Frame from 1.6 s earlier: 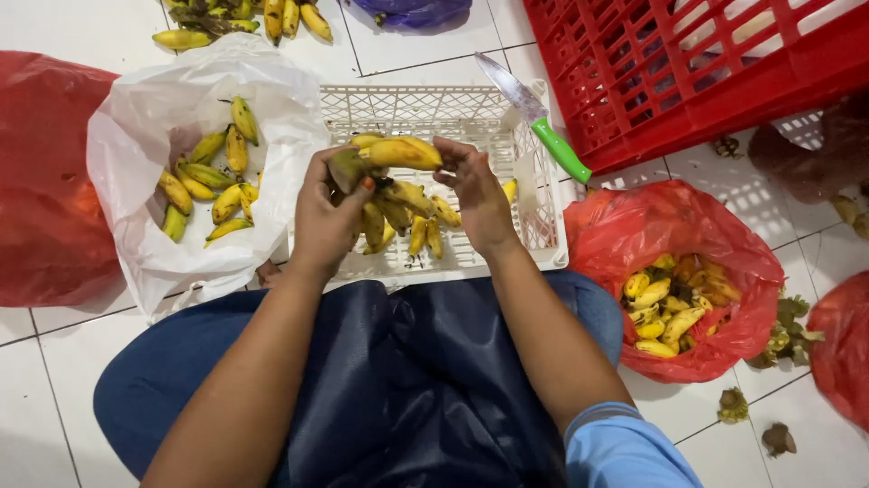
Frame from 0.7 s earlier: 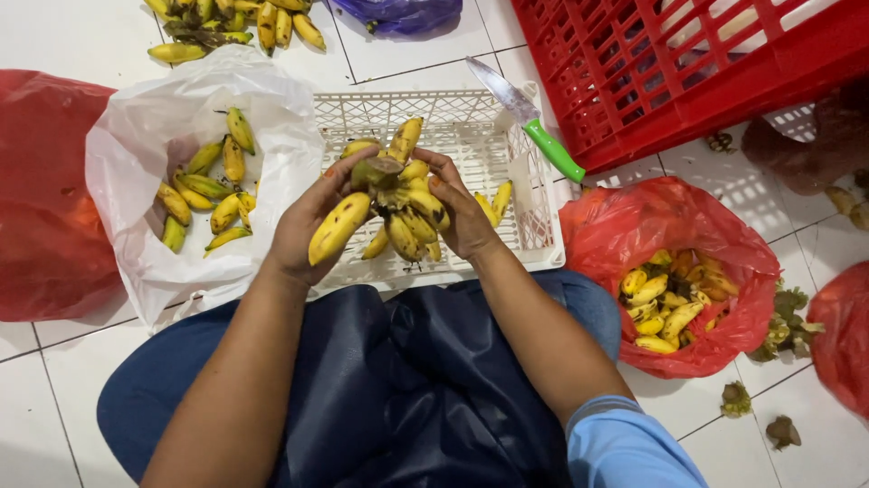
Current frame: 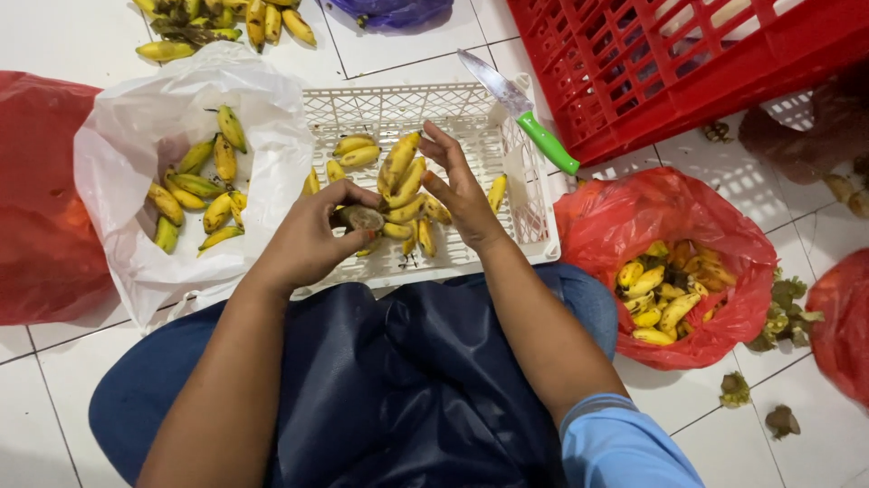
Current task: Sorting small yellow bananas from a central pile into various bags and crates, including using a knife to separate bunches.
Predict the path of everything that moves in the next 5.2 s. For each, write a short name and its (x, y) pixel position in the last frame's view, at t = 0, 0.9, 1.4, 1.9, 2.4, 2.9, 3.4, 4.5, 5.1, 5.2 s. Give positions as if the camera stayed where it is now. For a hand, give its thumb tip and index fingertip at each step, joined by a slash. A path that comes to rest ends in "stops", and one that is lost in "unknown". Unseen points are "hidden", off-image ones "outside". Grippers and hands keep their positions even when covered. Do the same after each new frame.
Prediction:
banana bunch on a stalk: (384, 201) (392, 222) (345, 189) (344, 183) (347, 191) (360, 229) (394, 191) (381, 191) (371, 174) (370, 175)
small spotted yellow-green banana: hidden (453, 149) (453, 141) (448, 153) (434, 149) (213, 208) stops
left hand: (367, 237)/(373, 205) (375, 249)/(386, 219) (340, 197)/(330, 175) (336, 191)/(322, 166) (351, 203)/(339, 180) (373, 201)/(366, 186) (382, 210)/(381, 166) (356, 177)/(357, 184) (333, 162)/(338, 177) (334, 161)/(338, 174)
right hand: (420, 173)/(426, 125) (470, 139)/(453, 135) (463, 154)/(466, 128) (448, 156)/(459, 143) (439, 154)/(433, 135) (287, 165)/(269, 126) (453, 172)/(436, 151) (418, 181)/(421, 169) (428, 176)/(429, 165) (428, 179)/(431, 166)

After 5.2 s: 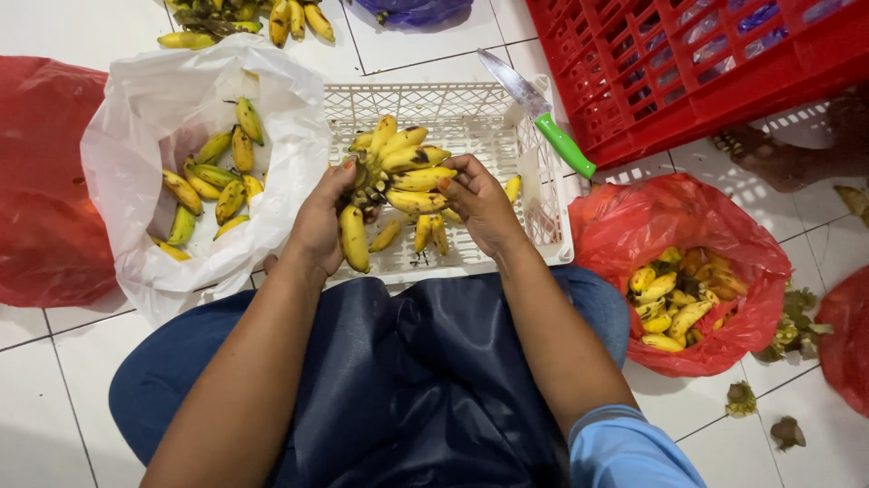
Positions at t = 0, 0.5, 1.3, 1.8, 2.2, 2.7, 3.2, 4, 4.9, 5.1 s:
banana bunch on a stalk: (384, 176) (391, 171) (365, 160) (365, 226) (398, 167) (421, 183) (412, 185) (368, 154) (371, 168) (363, 167)
green-handled knife: (538, 111) (538, 111) (538, 111) (538, 111) (538, 111) (538, 111) (538, 111) (538, 111) (532, 115) (445, 155)
small yellow banana: hidden hidden (440, 169) (336, 198) (225, 228) stops
left hand: (351, 162)/(353, 174) (383, 188)/(369, 169) (373, 193)/(349, 170) (368, 189)/(359, 182) (372, 177)/(371, 162) (409, 218)/(395, 178) (397, 212)/(382, 182) (343, 166)/(341, 178) (347, 171)/(355, 175) (336, 171)/(348, 179)
right hand: (442, 181)/(445, 169) (422, 191)/(439, 149) (452, 173)/(434, 160) (303, 178)/(285, 151) (467, 149)/(461, 127) (467, 171)/(470, 148) (460, 168)/(450, 153) (456, 162)/(440, 151) (535, 149)/(543, 122) (454, 185)/(456, 179)

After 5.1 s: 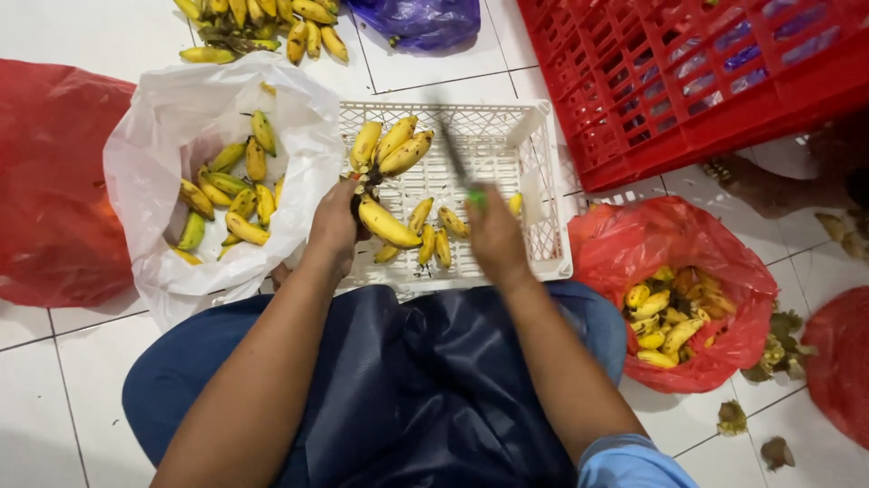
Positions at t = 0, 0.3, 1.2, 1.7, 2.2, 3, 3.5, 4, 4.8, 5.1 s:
banana bunch on a stalk: (380, 176) (376, 181) (387, 193) (388, 194) (383, 190) (396, 197) (391, 193) (394, 201) (386, 220) (372, 220)
green-handled knife: (462, 169) (399, 191) (401, 184) (409, 179) (401, 184) (405, 183) (407, 185) (402, 187) (424, 176) (416, 183)
left hand: (356, 179)/(365, 187) (359, 180)/(366, 192) (382, 193)/(367, 194) (375, 196)/(385, 190) (372, 191)/(381, 189) (381, 204)/(386, 201) (376, 199)/(378, 197) (389, 207)/(388, 203) (384, 200)/(387, 200) (360, 194)/(378, 186)
right hand: (468, 198)/(469, 193) (417, 229)/(420, 211) (416, 219)/(419, 206) (423, 214)/(426, 203) (420, 217)/(423, 207) (423, 216)/(426, 207) (427, 219)/(431, 209) stops

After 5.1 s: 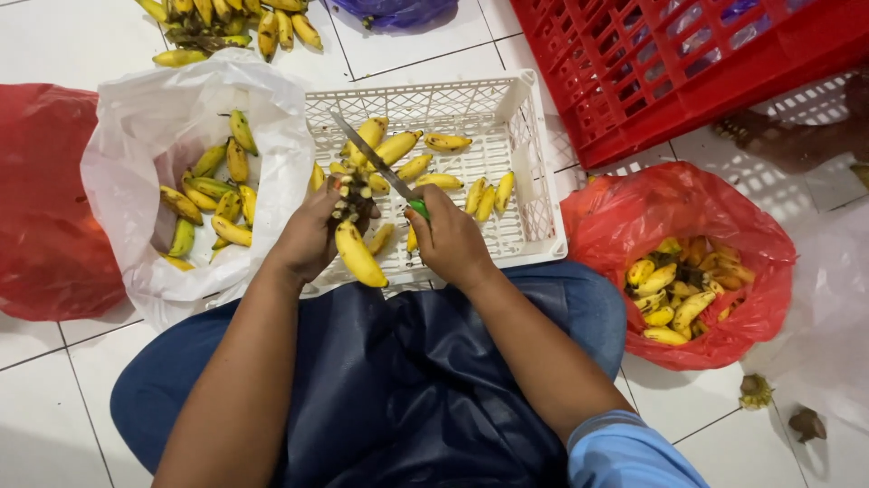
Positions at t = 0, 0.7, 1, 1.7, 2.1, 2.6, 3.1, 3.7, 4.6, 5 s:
banana bunch on a stalk: (353, 214) (352, 215) (353, 218) (350, 194) (331, 175) (355, 195) (334, 198) (342, 202) (356, 201) (361, 209)
green-handled knife: (388, 172) (383, 174) (381, 170) (391, 172) (408, 157) (430, 146) (367, 185) (360, 190) (378, 201) (377, 178)
left hand: (336, 189)/(356, 179) (347, 187)/(365, 193) (351, 192)/(368, 200) (370, 201)/(354, 175) (344, 182)/(324, 166) (356, 182)/(360, 194) (327, 180)/(334, 190) (328, 179)/(343, 192) (347, 195)/(354, 195) (355, 193)/(366, 203)
right hand: (409, 208)/(414, 197) (407, 210)/(410, 199) (402, 209)/(408, 194) (411, 205)/(417, 189) (413, 200)/(417, 198) (402, 197)/(417, 182) (387, 218)/(392, 205) (384, 214)/(387, 206) (382, 212)/(387, 202) (388, 213)/(392, 200)

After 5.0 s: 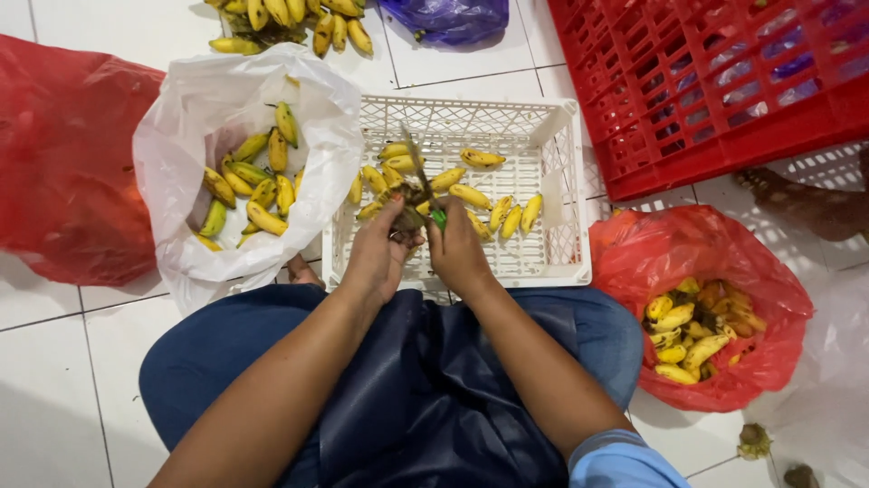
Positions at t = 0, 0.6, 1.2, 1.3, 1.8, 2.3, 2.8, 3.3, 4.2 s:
banana bunch on a stalk: (405, 211) (421, 217) (50, 121) outside hidden hidden hidden hidden hidden
green-handled knife: (424, 183) (461, 180) (474, 191) (472, 194) (470, 195) (472, 193) (471, 187) (524, 134) (569, 129)
left hand: (402, 195)/(409, 206) (416, 201)/(415, 209) (50, 119)/(15, 89) outside (94, 188)/(89, 202) (41, 149)/(35, 168) (164, 317)/(179, 329) (318, 250)/(309, 265) (406, 264)/(400, 244)
right hand: (429, 218)/(434, 206) (434, 222)/(446, 204) (453, 205)/(457, 199) (454, 209)/(455, 199) (453, 209)/(456, 203) (458, 204)/(457, 201) (456, 202)/(456, 194) (506, 153)/(509, 150) (578, 170)/(588, 143)

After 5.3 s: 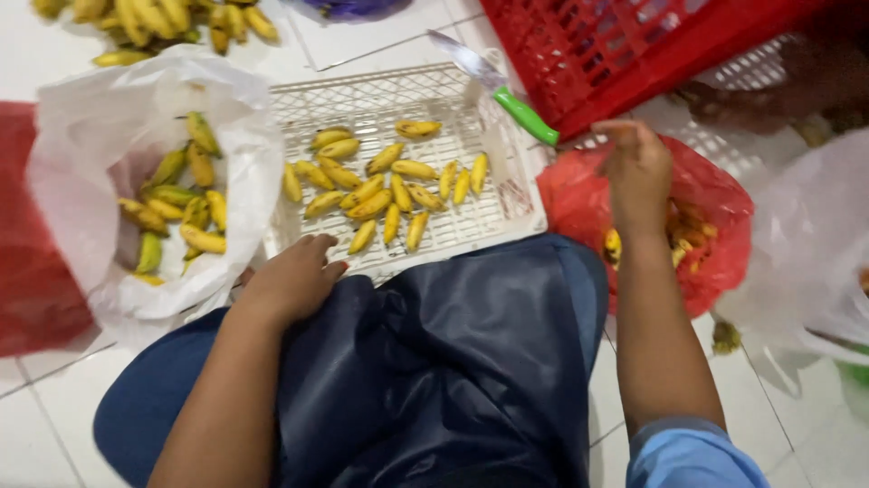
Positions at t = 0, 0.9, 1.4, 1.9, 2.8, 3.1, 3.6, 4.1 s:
small ripe yellow banana: (425, 197) (425, 197) (409, 177) (361, 205) (626, 214) (698, 216) (694, 255) (766, 249)
left hand: (339, 264)/(330, 245) (328, 270)/(318, 249) (337, 255)/(333, 232) (344, 207)/(349, 192) (339, 230)/(328, 229) (365, 237)/(346, 248) (369, 241)/(354, 250) (374, 248)/(368, 245)
right hand: (622, 124)/(598, 130) (453, 208)/(456, 203) (418, 202)/(426, 184) (381, 205)/(374, 187) (708, 194)/(688, 196) (685, 243)/(687, 230) (696, 272)/(704, 247) (746, 252)/(770, 236)

